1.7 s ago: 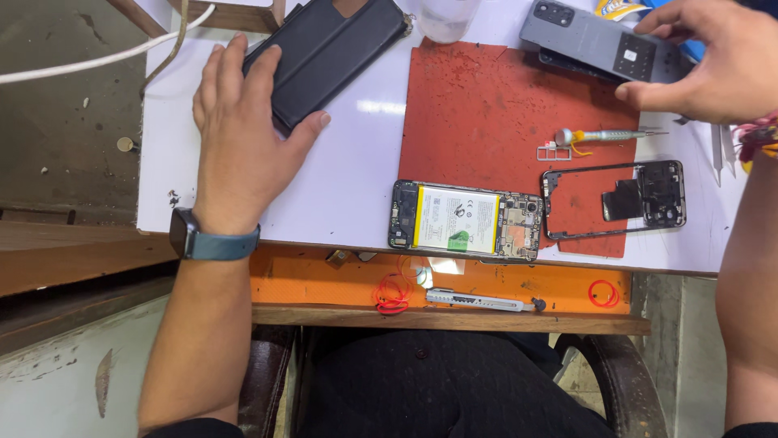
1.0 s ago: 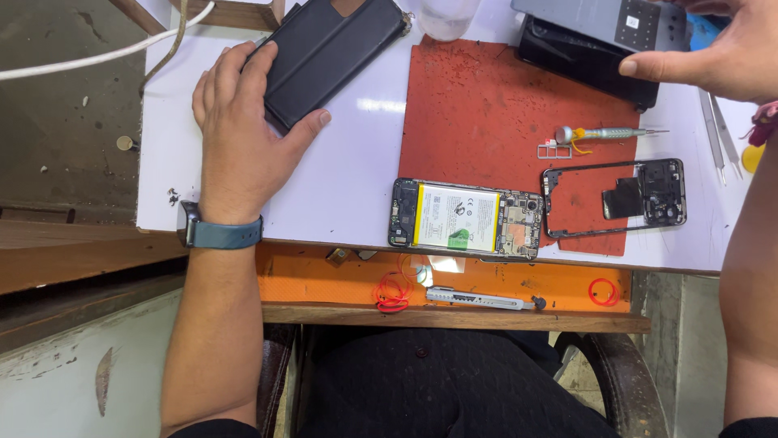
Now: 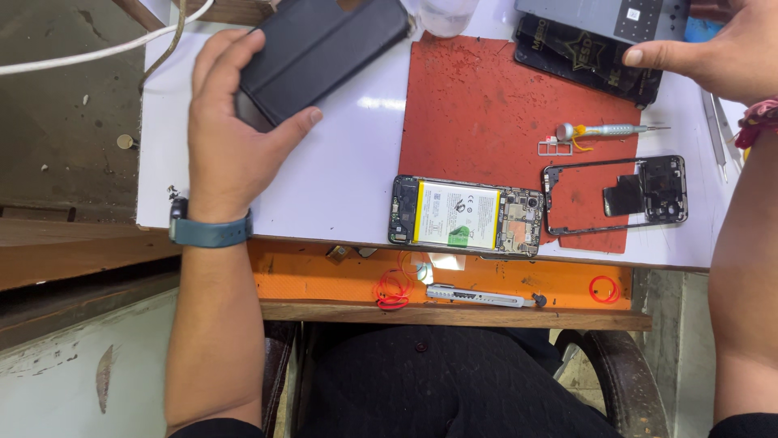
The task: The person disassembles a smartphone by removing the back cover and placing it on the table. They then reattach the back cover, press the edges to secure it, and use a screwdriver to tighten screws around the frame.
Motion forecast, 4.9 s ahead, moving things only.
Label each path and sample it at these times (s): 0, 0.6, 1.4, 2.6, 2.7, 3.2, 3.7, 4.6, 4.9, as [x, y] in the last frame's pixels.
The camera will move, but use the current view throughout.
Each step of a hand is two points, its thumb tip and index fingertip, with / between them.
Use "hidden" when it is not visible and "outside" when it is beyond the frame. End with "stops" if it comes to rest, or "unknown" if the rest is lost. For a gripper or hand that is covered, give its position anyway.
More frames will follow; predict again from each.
black flip phone case: [322, 55] [343, 108] [299, 77] stops
gray phone back cover: [604, 15] [601, 28] [630, 41] stops
black plastic phone frame: [614, 195] [614, 195] [614, 195] [641, 179] [642, 187] [569, 291] [521, 253] [485, 215] [486, 214]
left hand: [312, 116]/[259, 47] [294, 155]/[205, 47] [222, 113]/[164, 67] [354, 165]/[357, 136] [384, 189]/[385, 142] [494, 287]/[540, 259] [468, 307]/[485, 201] [435, 268]/[437, 167] [452, 258]/[438, 165]
right hand: [630, 59]/[663, 3] [631, 72]/[660, 17] [667, 195]/[699, 129] [672, 241]/[704, 157] [681, 259]/[691, 180] [681, 269]/[575, 301] [636, 210]/[550, 253] [539, 269]/[552, 203] [533, 261]/[541, 206]

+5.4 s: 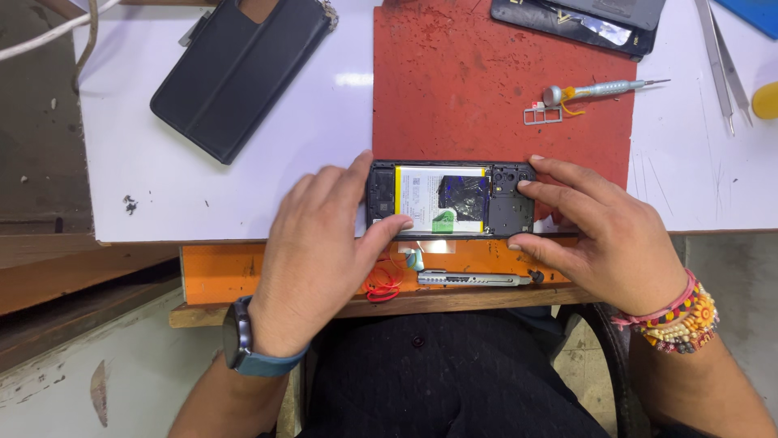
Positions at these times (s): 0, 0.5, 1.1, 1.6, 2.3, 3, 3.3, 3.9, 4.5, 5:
black plastic phone frame: [466, 198] [469, 208] [509, 200] [542, 224] [516, 247] [478, 323] [481, 327] [492, 318] [463, 281] [520, 305]
smartphone with exposed battery: [450, 198] [453, 212] [497, 203] [534, 226] [512, 247] [478, 325] [480, 329] [481, 321] [460, 276] [515, 313]
left hand: [406, 225]/[362, 150] [412, 215]/[402, 192] [434, 234]/[445, 192] [447, 265]/[480, 218] [466, 268]/[479, 240] [471, 324]/[461, 324] [476, 328]/[464, 329] [478, 311]/[467, 305] [445, 249]/[452, 219] [508, 308]/[526, 270]
right hand: [514, 246]/[525, 189] [521, 246]/[533, 182] [592, 207]/[561, 200] [625, 218]/[596, 193] [596, 231]/[566, 227] [493, 327]/[481, 317] [494, 329]/[483, 323] [521, 303]/[502, 297] [511, 301]/[490, 283] [558, 304]/[552, 273]

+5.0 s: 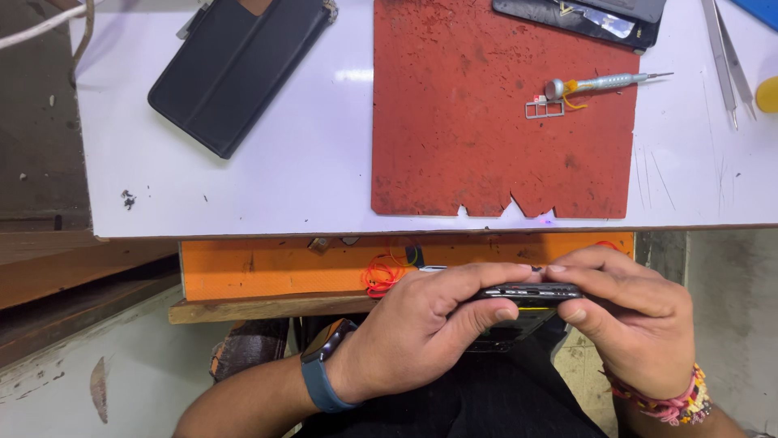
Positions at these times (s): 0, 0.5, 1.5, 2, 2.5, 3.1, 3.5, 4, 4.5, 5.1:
black plastic phone frame: [523, 307] [517, 309] [503, 317] [496, 316] [501, 283] [514, 335] [509, 284] [509, 281] [501, 275] [514, 240]
smartphone with exposed battery: [518, 316] [513, 321] [502, 317] [496, 314] [499, 272] [508, 327] [505, 282] [505, 278] [498, 272] [512, 244]
left hand: [511, 312]/[529, 272] [507, 311]/[536, 275] [461, 319]/[522, 264] [457, 308]/[510, 258] [456, 266]/[482, 197] [463, 327]/[476, 272] [459, 289]/[464, 258] [471, 297]/[473, 264] [479, 294]/[478, 262] [446, 245]/[445, 219]
right hand: [561, 305]/[555, 273] [569, 302]/[554, 281] [551, 318]/[540, 298] [533, 322]/[518, 308] [555, 296]/[521, 287] [532, 280]/[500, 304] [623, 305]/[564, 242] [541, 296]/[561, 277] [531, 284]/[548, 268] [605, 265]/[619, 237]

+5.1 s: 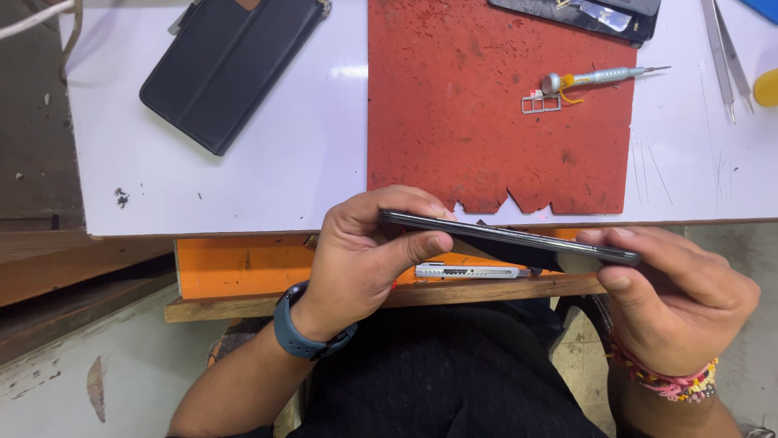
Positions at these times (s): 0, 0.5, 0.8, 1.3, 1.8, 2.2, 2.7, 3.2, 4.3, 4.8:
black plastic phone frame: [511, 237] [509, 255] [506, 220] [509, 237] [527, 268] [500, 236] [496, 237] [496, 229] [488, 229] [488, 228]
smartphone with exposed battery: [508, 241] [497, 253] [494, 218] [506, 235] [524, 252] [498, 213] [492, 213] [494, 208] [488, 207] [486, 206]
left hand: [443, 243]/[441, 216] [375, 213]/[428, 180] [394, 192]/[415, 136] [435, 253]/[432, 223] [459, 281]/[456, 266] [467, 255]/[457, 229] [471, 250]/[452, 235] [472, 246]/[454, 225] [463, 240]/[446, 224] [466, 240]/[446, 223]
right hand: [601, 262]/[615, 233] [575, 324]/[596, 307] [555, 297]/[573, 289] [609, 250]/[590, 230] [569, 276]/[606, 256] [528, 248]/[578, 232] [505, 249]/[562, 227] [507, 230]/[564, 223] [495, 233]/[518, 220] [493, 232]/[519, 218]

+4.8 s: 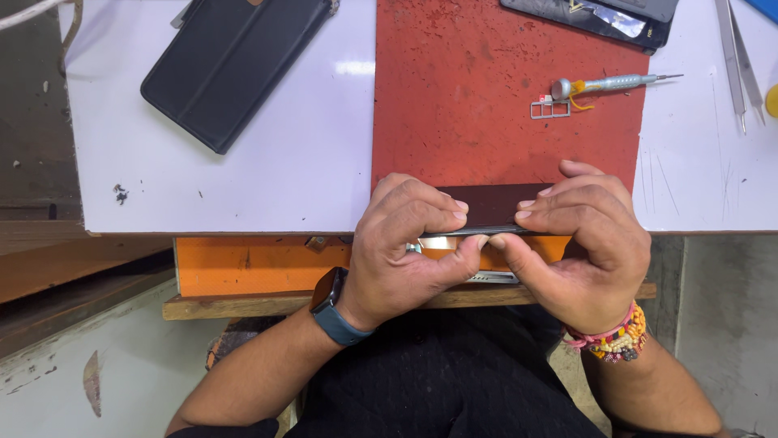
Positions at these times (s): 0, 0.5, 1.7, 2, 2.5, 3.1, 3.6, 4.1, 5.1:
black plastic phone frame: [496, 230] [487, 209] [450, 271] [449, 276] [460, 264] [511, 238] [473, 169] [470, 172] [470, 174]
smartphone with exposed battery: [495, 208] [484, 212] [447, 260] [445, 268] [456, 250] [499, 231] [457, 169] [455, 174] [455, 176]
left hand: [474, 241]/[455, 225] [462, 222]/[425, 169] [477, 251]/[483, 230] [484, 261]/[489, 243] [467, 228]/[473, 209] [456, 236]/[453, 171] [420, 194]/[372, 109] [406, 222]/[364, 129] [407, 225]/[400, 168]
right hand: [501, 234]/[528, 221] [518, 213]/[534, 196] [509, 258]/[493, 243] [507, 273]/[495, 261] [501, 257]/[491, 232] [536, 212]/[522, 192] [639, 94]/[646, 82] [621, 95]/[632, 93] [520, 182]/[518, 165]

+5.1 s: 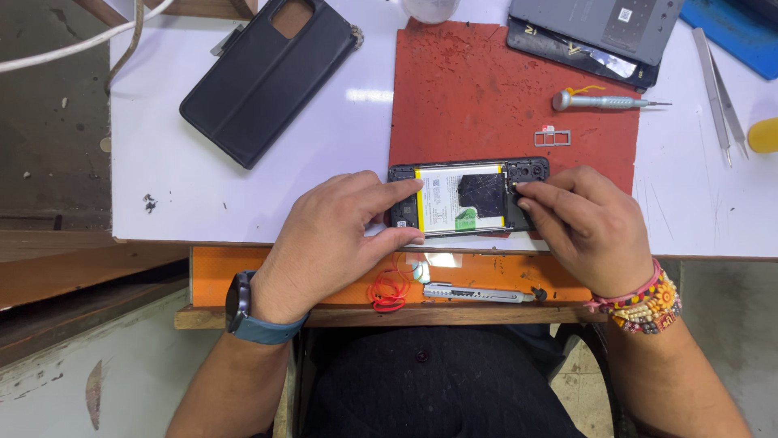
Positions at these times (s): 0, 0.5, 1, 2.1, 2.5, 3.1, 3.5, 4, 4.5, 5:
silver precision screwdriver: [605, 102] [605, 102] [591, 107] [581, 181] [582, 173] [578, 178] [578, 175] [577, 174] [580, 176] [676, 115]
right hand: [526, 205]/[524, 188] [530, 214]/[517, 192] [589, 123]/[584, 97] [582, 180]/[598, 157] [577, 174]/[599, 162] [555, 186]/[566, 154] [552, 188]/[565, 152] [556, 190]/[572, 153] [552, 190]/[577, 156] [634, 129]/[654, 56]

